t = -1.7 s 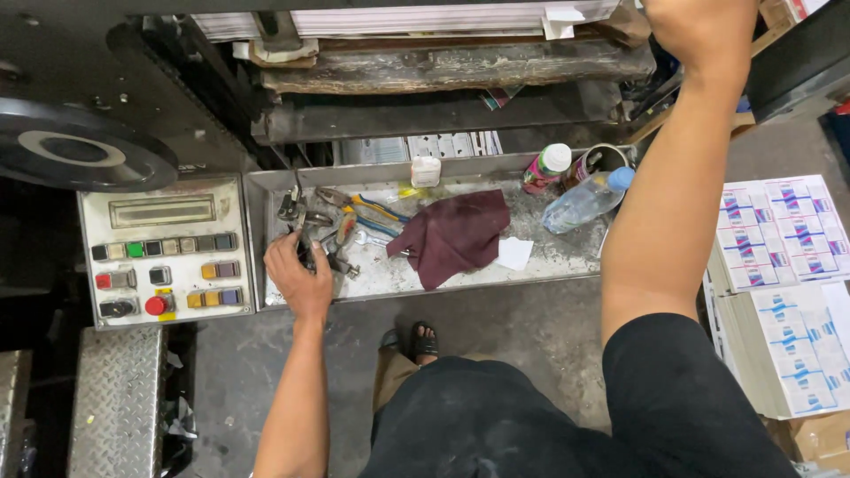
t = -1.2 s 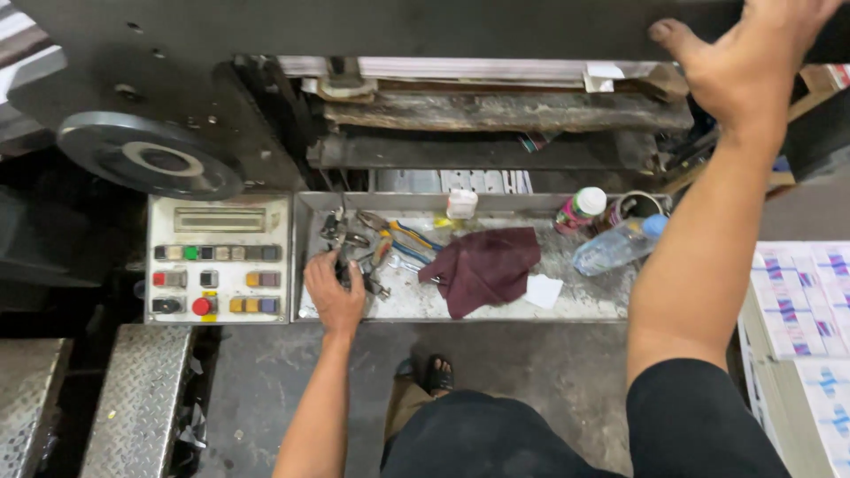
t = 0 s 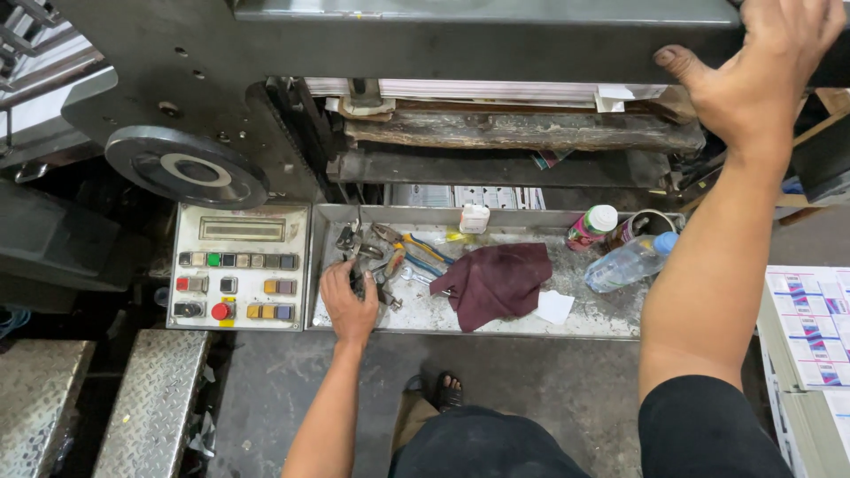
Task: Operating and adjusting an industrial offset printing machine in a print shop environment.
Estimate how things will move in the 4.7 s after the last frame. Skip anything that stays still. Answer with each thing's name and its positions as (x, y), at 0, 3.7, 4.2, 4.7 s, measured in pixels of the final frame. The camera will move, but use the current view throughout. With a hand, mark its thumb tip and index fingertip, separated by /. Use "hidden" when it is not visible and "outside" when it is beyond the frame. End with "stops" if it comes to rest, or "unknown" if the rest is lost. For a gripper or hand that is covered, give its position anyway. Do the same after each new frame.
left hand: (367, 273)/(352, 260) (113, 441)/(111, 439) (51, 316)/(39, 305) outside

